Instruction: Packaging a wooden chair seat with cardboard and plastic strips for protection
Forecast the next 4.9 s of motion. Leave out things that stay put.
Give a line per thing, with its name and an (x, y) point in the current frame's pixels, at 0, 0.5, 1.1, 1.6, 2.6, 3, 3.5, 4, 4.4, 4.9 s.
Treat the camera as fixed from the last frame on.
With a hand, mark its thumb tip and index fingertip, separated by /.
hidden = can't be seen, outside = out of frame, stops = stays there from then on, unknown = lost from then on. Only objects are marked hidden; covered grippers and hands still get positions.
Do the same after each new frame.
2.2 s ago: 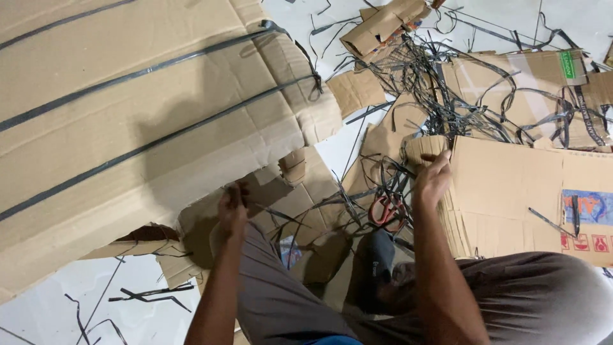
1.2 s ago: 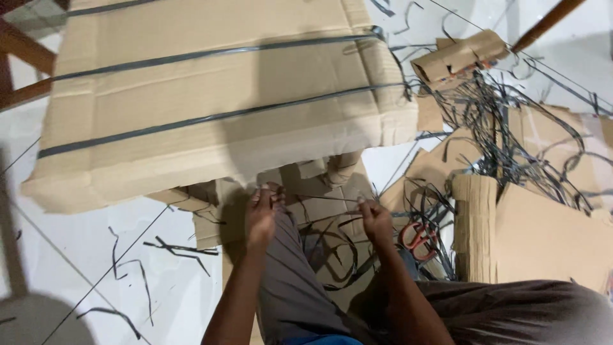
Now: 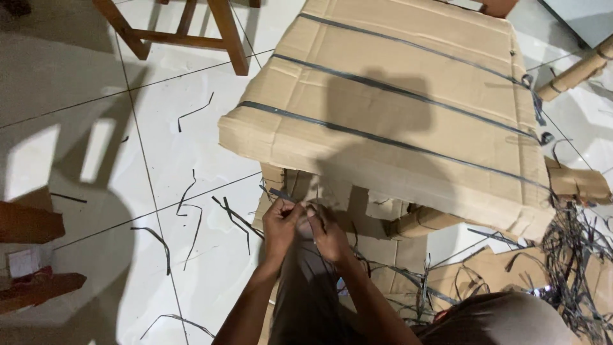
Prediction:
long black plastic strip: (306, 211) (308, 199) (301, 190) (295, 180) (340, 201) (303, 187) (300, 186) (274, 183) (333, 189) (221, 71)
left hand: (300, 204)/(296, 210) (272, 174)/(277, 178) (237, 135)/(242, 137) (225, 160)/(234, 159) (397, 214)/(385, 217) (371, 189)/(373, 188) (378, 181)/(375, 180) (303, 178)/(301, 178) (205, 128)/(204, 123) (226, 60)/(221, 76)
right hand: (304, 206)/(306, 212) (326, 213)/(325, 210) (335, 185)/(318, 177) (341, 206)/(344, 203) (387, 235)/(393, 226) (435, 222)/(432, 223) (426, 222)/(427, 222) (525, 206)/(537, 213) (525, 144)/(527, 142) (486, 131)/(488, 129)

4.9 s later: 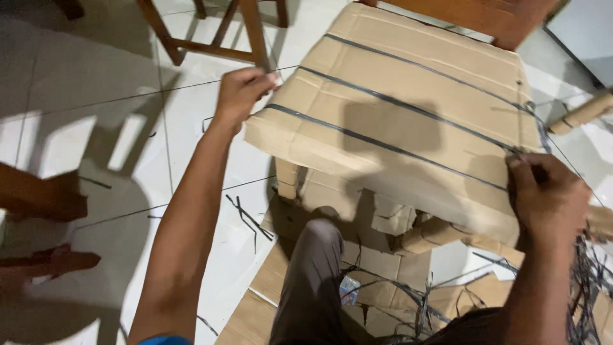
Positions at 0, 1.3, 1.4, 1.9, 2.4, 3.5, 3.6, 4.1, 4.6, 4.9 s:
long black plastic strip: (272, 84) (440, 20) (450, 21) (457, 37) (470, 36) (471, 40) (475, 40) (426, 56) (387, 67) (418, 58)
left hand: (276, 76)/(270, 89) (503, 43)/(493, 43) (507, 49)/(497, 51) (537, 68)/(535, 73) (531, 84)/(532, 86) (537, 93)/(532, 95) stops
right hand: (516, 160)/(518, 158) (537, 69)/(533, 65) (535, 73)/(531, 68) (523, 104)/(517, 108) (528, 101)/(530, 102) (527, 93)/(518, 95) (542, 89)/(525, 93) (493, 159)/(484, 164) (441, 192)/(437, 190) (481, 159)/(481, 157)

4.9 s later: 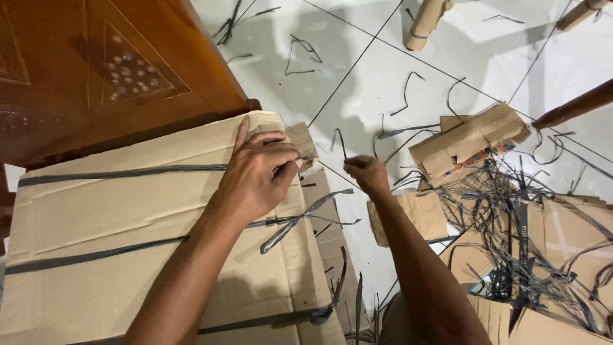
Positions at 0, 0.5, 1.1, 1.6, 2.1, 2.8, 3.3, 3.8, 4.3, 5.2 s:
long black plastic strip: (168, 170) (164, 172) (151, 170) (143, 173) (138, 172) (135, 169) (137, 169) (141, 165) (144, 163) (138, 165)
left hand: (299, 164)/(301, 165) (300, 163)/(300, 163) (265, 143)/(269, 140) (288, 143)/(289, 138) (294, 146)/(299, 143) (291, 147)/(294, 126) (292, 147)/(284, 129) (292, 148)/(298, 145) (293, 133)/(295, 129) (293, 141)/(291, 129)
right hand: (343, 170)/(344, 163) (298, 168)/(297, 169) (309, 145)/(311, 144) (298, 150)/(297, 151) (303, 151)/(300, 152) (309, 150)/(309, 145) (310, 140)/(302, 142) (316, 147)/(312, 148) (318, 142)/(314, 138) (302, 141)/(316, 131)

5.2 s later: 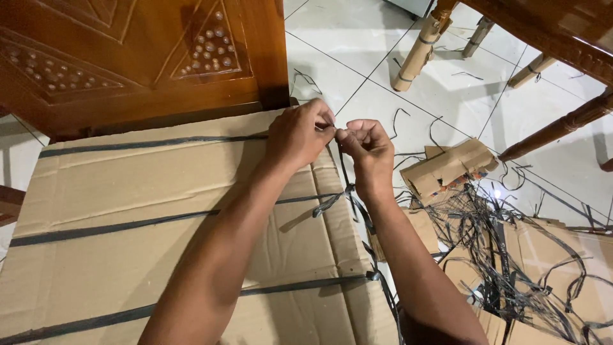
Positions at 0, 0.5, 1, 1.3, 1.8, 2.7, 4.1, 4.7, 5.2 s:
left hand: (332, 130)/(330, 121) (331, 129)/(336, 127) (331, 135)/(331, 124) (330, 134)/(329, 121) (327, 132)/(327, 121) (328, 123)/(329, 121) (322, 115)/(321, 114) (324, 114)/(324, 110) (320, 113)/(320, 112)
right hand: (339, 132)/(349, 126) (340, 136)/(337, 139) (344, 136)/(346, 134) (339, 134)/(340, 135) (340, 139)/(335, 140) (339, 138)/(336, 132) (347, 139)/(336, 144) (333, 149)/(330, 156) (344, 150)/(336, 160)

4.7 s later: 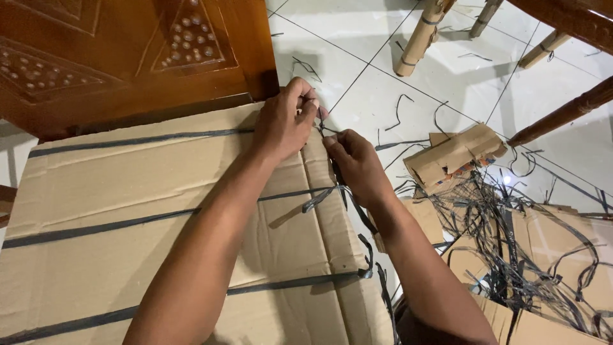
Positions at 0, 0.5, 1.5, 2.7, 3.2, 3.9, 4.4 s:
left hand: (317, 104)/(318, 100) (313, 104)/(313, 103) (328, 126)/(330, 122) (327, 122)/(328, 120) (326, 126)/(325, 125) (314, 110)/(325, 87) (332, 89)/(355, 63)
right hand: (328, 140)/(326, 149) (339, 142)/(331, 153) (352, 117)/(339, 124) (355, 126)/(353, 138) (336, 123)/(336, 148) (354, 119)/(347, 122) (348, 133)/(332, 107)

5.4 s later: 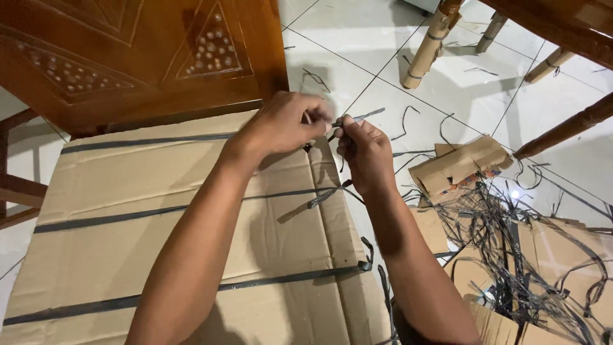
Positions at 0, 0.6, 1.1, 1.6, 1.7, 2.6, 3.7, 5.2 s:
long black plastic strip: (193, 138) (195, 135) (193, 136) (195, 134) (195, 136) (194, 138) (188, 138) (189, 153)
left hand: (324, 123)/(329, 122) (325, 123)/(323, 122) (324, 131)/(326, 125) (321, 121)/(327, 119) (322, 124)/(328, 117) (312, 107)/(310, 119) (317, 99)/(316, 109) (58, 144)/(48, 178)
right hand: (346, 121)/(339, 126) (347, 134)/(339, 123) (337, 126)/(336, 117) (332, 133)/(327, 141) (336, 129)/(329, 139) (343, 137)/(343, 148) (311, 127)/(318, 128) (304, 137)/(305, 138)

